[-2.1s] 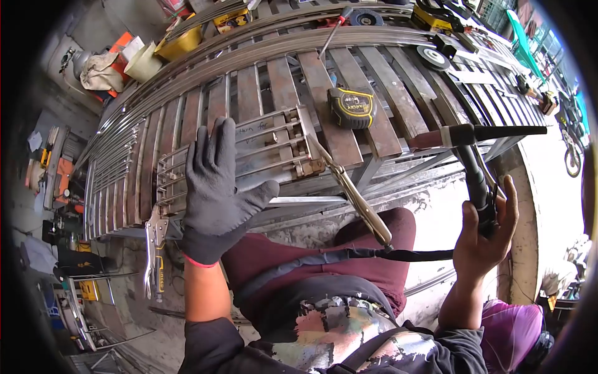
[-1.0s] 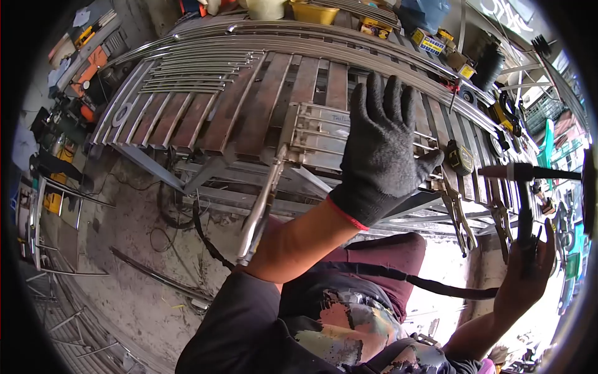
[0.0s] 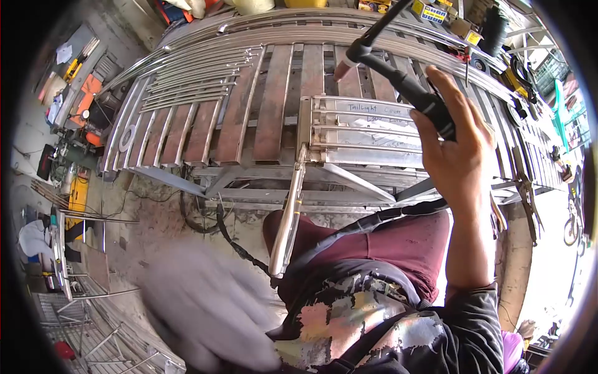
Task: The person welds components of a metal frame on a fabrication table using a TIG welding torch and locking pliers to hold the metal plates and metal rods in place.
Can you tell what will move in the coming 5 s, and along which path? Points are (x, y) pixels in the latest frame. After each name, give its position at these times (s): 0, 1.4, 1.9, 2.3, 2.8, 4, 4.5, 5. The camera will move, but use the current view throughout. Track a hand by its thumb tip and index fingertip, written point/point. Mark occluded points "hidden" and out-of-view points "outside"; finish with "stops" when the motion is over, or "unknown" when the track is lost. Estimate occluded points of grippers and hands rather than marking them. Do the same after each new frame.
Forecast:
black TIG welding torch: (397, 79) (356, 79) stops
left hand: (203, 308)/(259, 314) (276, 73)/(292, 56) (260, 80)/(282, 70) (263, 79)/(298, 68) (253, 85)/(281, 70) (270, 88)/(276, 71) (275, 80)/(287, 68) (280, 100)/(288, 73)
right hand: (420, 113)/(428, 67) (378, 101)/(378, 62) (378, 100)/(378, 63) stops

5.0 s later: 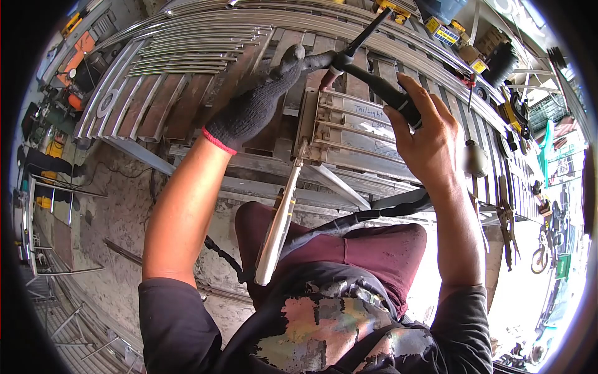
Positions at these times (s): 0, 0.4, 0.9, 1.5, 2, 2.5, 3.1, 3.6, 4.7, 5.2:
black TIG welding torch: (376, 82) (376, 82) (374, 83) (373, 82) (372, 81) (373, 83) (376, 96) stops
left hand: (287, 86)/(301, 59) (285, 78)/(295, 54) (284, 72)/(292, 52) (273, 85)/(289, 61) (275, 86)/(292, 66) (274, 83)/(293, 61) (281, 88)/(299, 64) (274, 89)/(290, 54) (274, 84)/(296, 61) (266, 79)/(291, 61)
right hand: (392, 109)/(401, 75) (392, 109)/(401, 75) (393, 112)/(400, 77) (391, 109)/(400, 71) (391, 108)/(395, 74) (393, 111)/(402, 69) (393, 126)/(406, 90) (396, 128)/(403, 95) stops

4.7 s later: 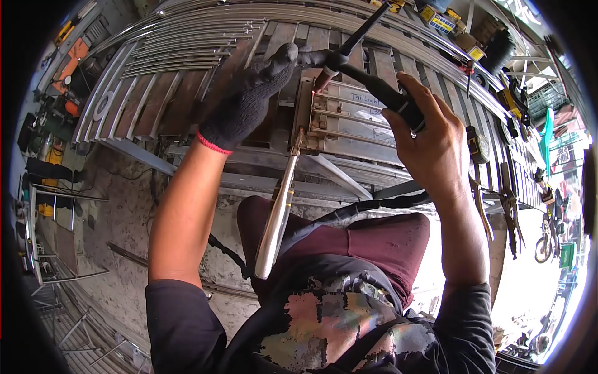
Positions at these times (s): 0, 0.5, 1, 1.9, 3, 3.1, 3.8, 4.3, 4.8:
black TIG welding torch: (371, 82) (371, 83) (371, 84) (375, 83) (386, 105) (383, 104) (371, 111) stops
left hand: (268, 75)/(289, 51) (260, 71)/(284, 52) (274, 78)/(296, 54) (259, 71)/(283, 50) (273, 67)/(309, 68) (273, 73)/(305, 69) (275, 94)/(288, 65) (274, 103)/(286, 68) (269, 97)/(284, 64)
right hand: (391, 111)/(401, 75) (391, 113)/(399, 79) (394, 115)/(400, 79) (394, 112)/(410, 68) (399, 138)/(420, 99) (397, 138)/(418, 99) (391, 146)/(405, 103) stops

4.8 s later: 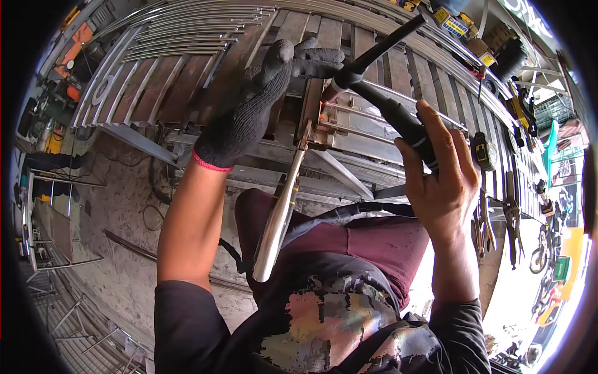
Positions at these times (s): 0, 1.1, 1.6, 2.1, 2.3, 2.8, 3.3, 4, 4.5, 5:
black TIG welding torch: (386, 106) (370, 63) (373, 66) (390, 106) stops
left hand: (276, 85)/(295, 51) (305, 69)/(307, 65) (298, 71)/(304, 61) (326, 95)/(336, 88) (310, 90)/(322, 87) (305, 91)/(306, 64) (297, 92)/(307, 75) (315, 86)/(328, 76) (306, 104)/(314, 86) (292, 94)/(309, 80)
right hand: (404, 141)/(420, 100) (411, 84)/(396, 28) (408, 94)/(400, 33) (416, 144)/(426, 96) (418, 140)/(426, 94) (417, 141)/(423, 96) (415, 142)/(422, 96) (416, 139)/(417, 101) (415, 143)/(421, 99) (418, 145)/(423, 97)

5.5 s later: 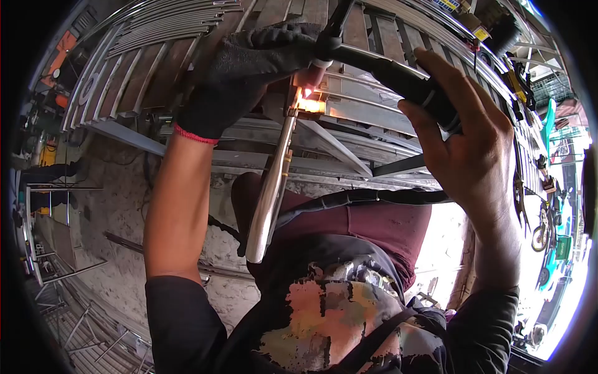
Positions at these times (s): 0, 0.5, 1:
black TIG welding torch: (379, 67) (421, 59) (575, 251)
left hand: (266, 72)/(287, 51) (274, 40)/(290, 31) (233, 43)/(251, 15)
right hand: (414, 109)/(417, 55) (456, 107)/(478, 54) (576, 244)/(569, 246)

